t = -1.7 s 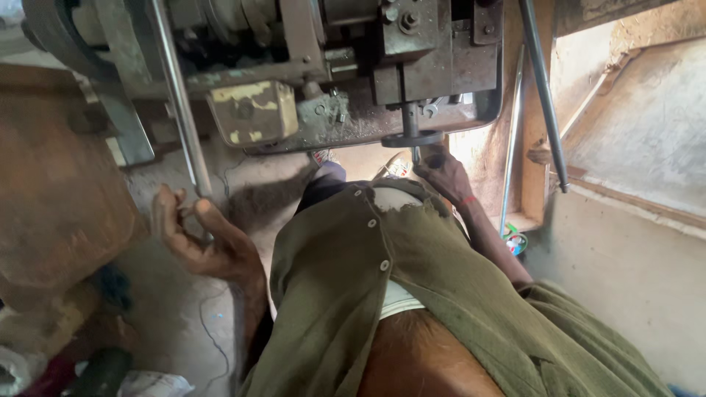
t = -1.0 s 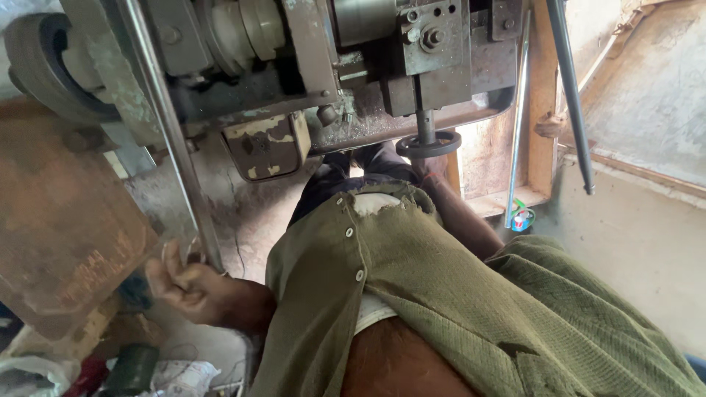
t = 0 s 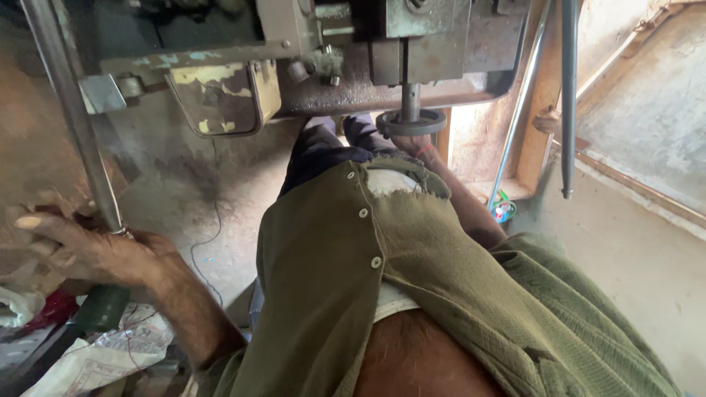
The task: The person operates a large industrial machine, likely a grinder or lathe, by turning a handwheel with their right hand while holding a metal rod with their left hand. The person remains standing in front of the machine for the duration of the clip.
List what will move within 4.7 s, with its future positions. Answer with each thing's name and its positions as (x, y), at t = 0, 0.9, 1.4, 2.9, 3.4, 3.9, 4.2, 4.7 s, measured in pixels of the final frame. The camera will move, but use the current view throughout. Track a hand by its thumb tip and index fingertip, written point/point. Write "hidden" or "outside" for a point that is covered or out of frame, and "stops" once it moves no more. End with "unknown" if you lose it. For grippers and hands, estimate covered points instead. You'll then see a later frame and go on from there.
black round handwheel: (410, 121) (423, 119) (457, 128) (411, 135) (415, 147) stops
long shiny steel lever rod: (77, 119) (109, 121) (172, 99) (29, 152) (5, 121) outside outside outside
left hand: (73, 220)/(24, 226) (73, 225)/(83, 207) (105, 165)/(111, 151) outside/(4, 316) outside outside outside outside
right hand: (379, 122)/(384, 124) (393, 131)/(397, 127) (422, 122)/(418, 129) (362, 142)/(361, 144) (364, 160)/(366, 158) (433, 171)/(423, 161) (387, 166)/(383, 166) (407, 149)/(405, 150)

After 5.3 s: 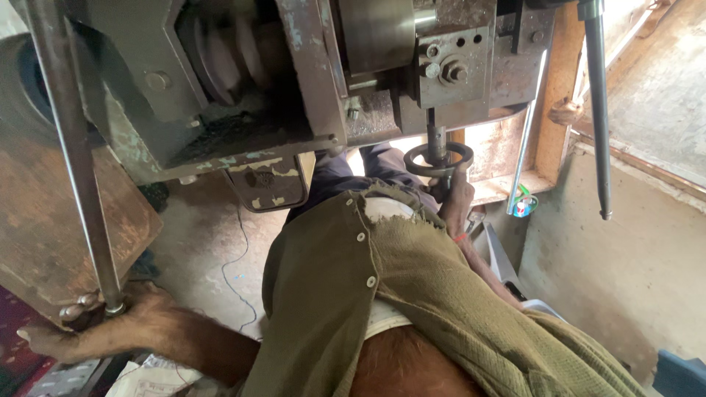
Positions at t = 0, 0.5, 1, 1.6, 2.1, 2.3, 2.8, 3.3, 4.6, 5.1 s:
long shiny steel lever rod: (79, 160) (77, 161) (76, 162) (74, 158) (72, 153) (74, 157) (109, 158) (80, 157) (74, 155) (73, 149)
left hand: (41, 335)/(43, 303) (39, 339)/(30, 305) (46, 339)/(32, 311) (37, 344)/(23, 313) (24, 331)/(51, 312) (25, 330)/(38, 305) (139, 290)/(81, 329) (34, 334)/(38, 308) (31, 327)/(41, 304) (30, 332)/(24, 305)
right hand: (466, 168)/(435, 176) (489, 164)/(450, 177) (497, 160)/(460, 180) (462, 162)/(445, 178) (441, 177)/(431, 179) (418, 164)/(417, 168) (413, 168)/(414, 168) (447, 161)/(441, 156) (495, 150)/(465, 180) (498, 146)/(465, 175)

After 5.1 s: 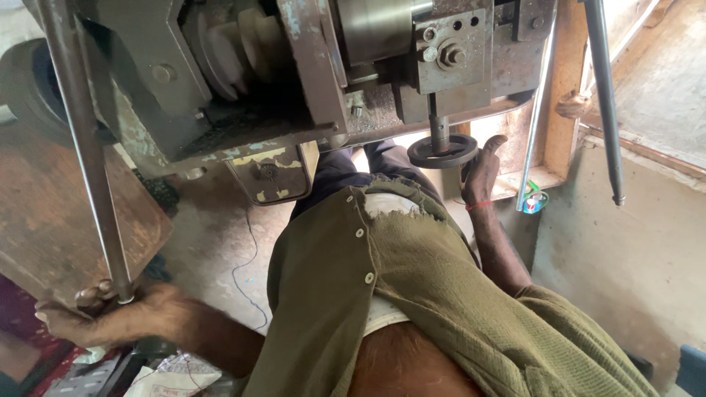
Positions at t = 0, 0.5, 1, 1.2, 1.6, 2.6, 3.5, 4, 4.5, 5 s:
long shiny steel lever rod: (90, 153) (83, 146) (81, 144) (82, 142) (101, 139) (83, 151) (82, 155) (93, 155) stops
left hand: (53, 326)/(48, 301) (55, 322)/(44, 292) (148, 283)/(48, 334) (146, 278)/(49, 315) (96, 315)/(62, 304) (49, 319)/(45, 286) (49, 323)/(39, 294) (51, 322)/(51, 291) (64, 319)/(73, 290) (44, 324)/(46, 293)
right hand: (507, 139)/(474, 169) (504, 133)/(471, 160) (454, 151)/(449, 151) (413, 171)/(409, 171) (420, 156)/(420, 158) (486, 144)/(455, 147) (502, 136)/(464, 161) (420, 168)/(411, 169) (418, 163)/(417, 161) (451, 170)/(440, 166)

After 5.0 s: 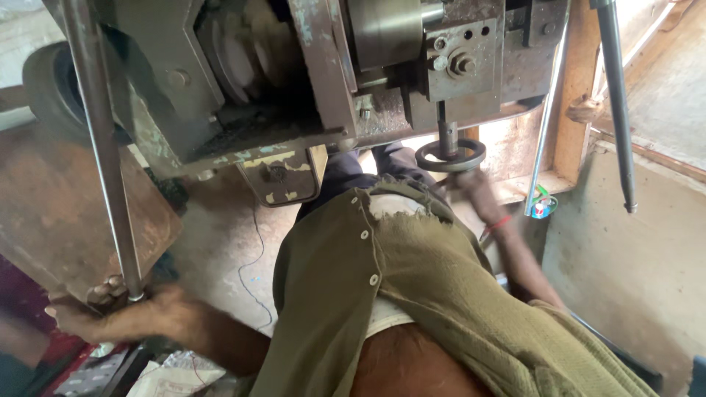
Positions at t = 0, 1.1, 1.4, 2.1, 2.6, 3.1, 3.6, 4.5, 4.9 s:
left hand: (59, 317)/(60, 286) (64, 312)/(71, 285) (60, 318)/(75, 291) (139, 309)/(63, 307) (53, 316)/(49, 292) (61, 311)/(75, 296) (64, 314)/(55, 290) (64, 319)/(63, 289) (97, 314)/(86, 300)
right hand: (459, 171)/(449, 167) (511, 139)/(481, 168) (510, 136)/(462, 152) (436, 182)/(427, 175) (419, 178)/(415, 172) (457, 162)/(448, 172) (510, 141)/(482, 169) (469, 158)/(457, 162) (454, 160)/(442, 156)

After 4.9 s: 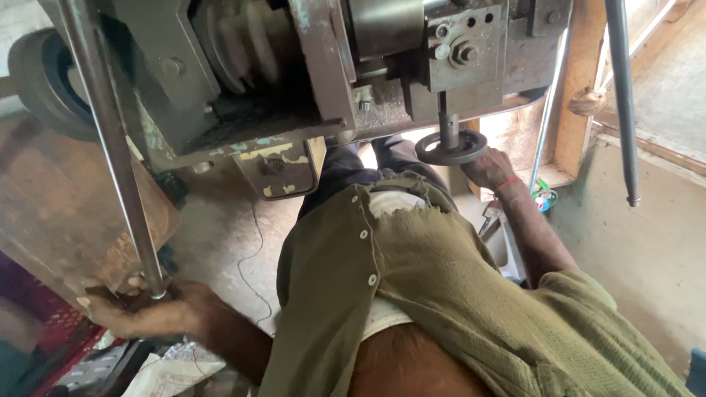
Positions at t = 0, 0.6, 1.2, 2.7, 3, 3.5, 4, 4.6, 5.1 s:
long shiny steel lever rod: (117, 151) (105, 152) (102, 152) (108, 156) (100, 157) (99, 154) (98, 154) (105, 157) (118, 154)
left hand: (98, 308)/(87, 294) (76, 313)/(47, 288) (69, 307)/(66, 280) (61, 316)/(58, 278) (139, 307)/(61, 296) (61, 305)/(60, 275) (61, 303)/(75, 281) (70, 310)/(46, 295) (106, 314)/(85, 291)
right hand: (457, 155)/(445, 150) (427, 163)/(426, 156) (513, 134)/(481, 161) (426, 164)/(418, 162) (444, 151)/(442, 148) (506, 135)/(465, 149) (513, 132)/(468, 147) (436, 152)/(432, 154) (458, 152)/(441, 148)

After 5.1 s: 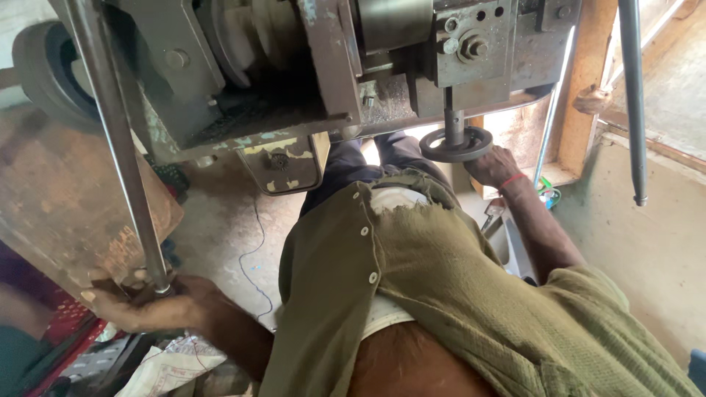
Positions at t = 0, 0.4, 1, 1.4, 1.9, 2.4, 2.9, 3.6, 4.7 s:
long shiny steel lever rod: (122, 149) (113, 147) (113, 143) (111, 148) (111, 145) (105, 141) (114, 135) (103, 128) (103, 132)
left hand: (109, 309)/(89, 285) (73, 303)/(70, 276) (72, 307)/(77, 275) (70, 305)/(73, 277) (70, 302)/(83, 284) (63, 298)/(73, 276) (96, 298)/(100, 275) (63, 303)/(69, 275) (69, 305)/(71, 279)
right hand: (463, 151)/(445, 147) (417, 160)/(420, 157) (456, 160)/(448, 163) (522, 134)/(482, 158) (522, 130)/(489, 157) (427, 153)/(425, 152) (454, 151)/(445, 146) (455, 178)/(446, 169) (522, 130)/(482, 154)

